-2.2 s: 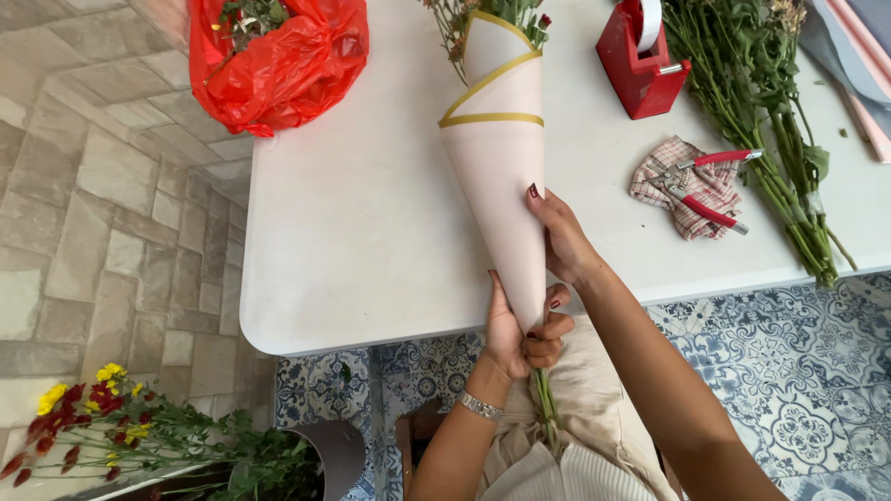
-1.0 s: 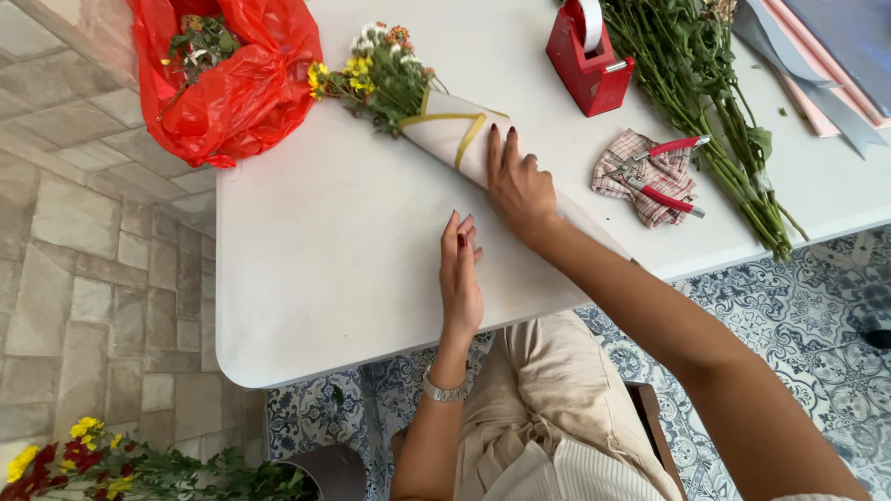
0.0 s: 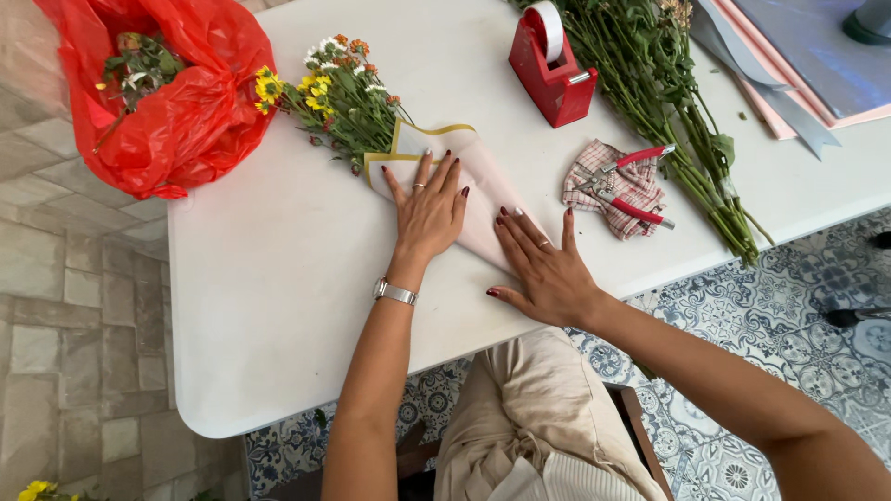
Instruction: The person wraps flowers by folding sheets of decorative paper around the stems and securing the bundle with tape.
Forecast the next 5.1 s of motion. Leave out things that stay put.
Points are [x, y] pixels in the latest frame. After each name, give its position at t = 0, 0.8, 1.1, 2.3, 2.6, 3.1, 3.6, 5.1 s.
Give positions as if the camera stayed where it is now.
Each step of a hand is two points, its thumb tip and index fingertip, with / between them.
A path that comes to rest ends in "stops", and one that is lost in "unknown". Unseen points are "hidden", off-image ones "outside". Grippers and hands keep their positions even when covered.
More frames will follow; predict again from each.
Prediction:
left hand: [464, 191]/[458, 162] [459, 176]/[462, 143] [464, 171]/[464, 169] [474, 206]/[475, 172] stops
right hand: [487, 289]/[495, 222] [513, 222]/[486, 203] [510, 207]/[490, 177] [475, 254]/[473, 209] [499, 297]/[493, 241] [583, 50]/[594, 61] [578, 45]/[583, 62] [584, 102]/[583, 110]

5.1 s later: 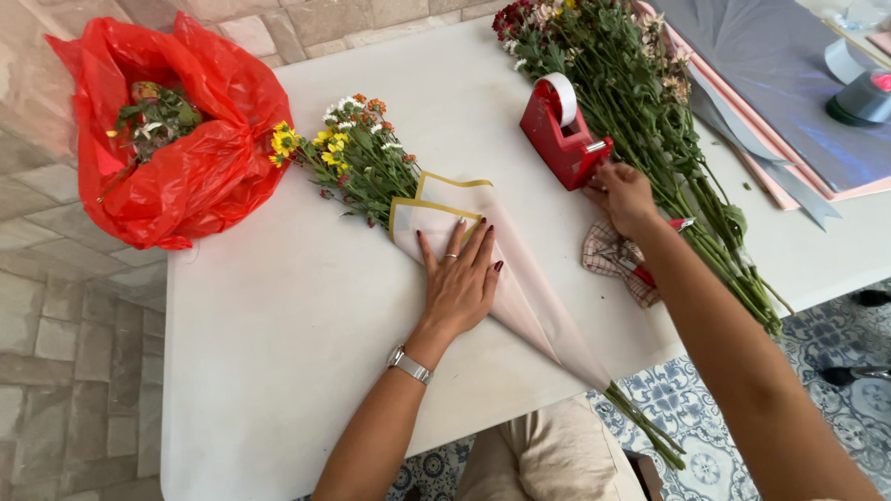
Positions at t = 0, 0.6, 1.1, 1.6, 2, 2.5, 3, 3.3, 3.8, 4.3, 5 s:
piece of clear tape: [599, 161] [502, 253] [500, 260] [501, 263] [510, 262] [507, 262] stops
left hand: [495, 266]/[493, 232] [474, 268]/[494, 236] [485, 267]/[490, 237] [483, 267]/[491, 237] [483, 265]/[492, 236] [483, 265]/[491, 238] [479, 263]/[486, 237] [479, 264]/[487, 233] [479, 252]/[484, 215] [458, 247]/[463, 210] [389, 232]/[379, 198]
right hand: [600, 168]/[598, 176] [503, 269]/[503, 271] [507, 273]/[518, 266] [494, 283]/[512, 252] [519, 260]/[509, 252] [497, 318]/[501, 272] [497, 324]/[501, 278] [549, 328]/[535, 295] [554, 372]/[545, 315] [613, 136]/[609, 136] [590, 133]/[609, 146]

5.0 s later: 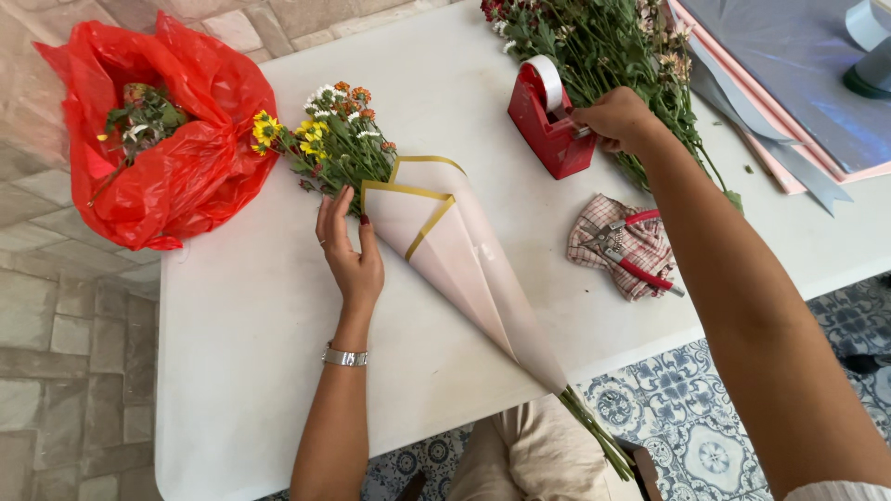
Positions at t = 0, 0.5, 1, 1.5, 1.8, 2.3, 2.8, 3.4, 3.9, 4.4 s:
piece of clear tape: hidden hidden [584, 126] [588, 140] [594, 147] [549, 310] [540, 367] [541, 398] [540, 403] [532, 363]
left hand: [362, 227]/[349, 193] [358, 224]/[345, 191] [367, 220]/[355, 188] [372, 222]/[361, 191] [372, 221]/[360, 191] [497, 297]/[500, 256] [532, 355]/[533, 353] [520, 406]/[525, 402] [518, 409]/[520, 403] [515, 368]/[510, 368]
right hand: [573, 117]/[592, 130] [577, 98]/[589, 109] [592, 121]/[603, 134] [588, 142]/[588, 154] [591, 151]/[591, 160] [551, 295]/[538, 302] [557, 369]/[552, 367] [553, 393]/[547, 388] [554, 392]/[549, 380] [548, 354]/[546, 344]

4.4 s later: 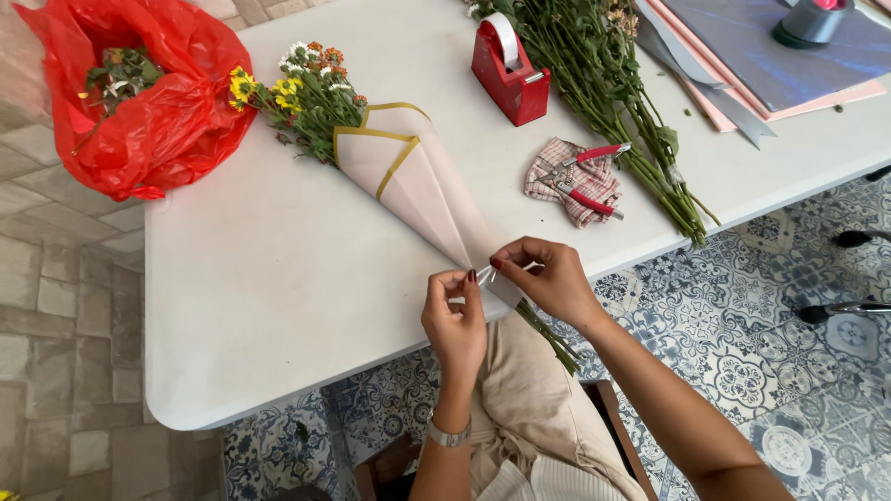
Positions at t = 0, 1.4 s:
piece of clear tape: [483, 274] [451, 239]
left hand: [467, 278]/[463, 279] [452, 267]/[452, 249]
right hand: [496, 266]/[496, 259] [475, 240]/[462, 238]

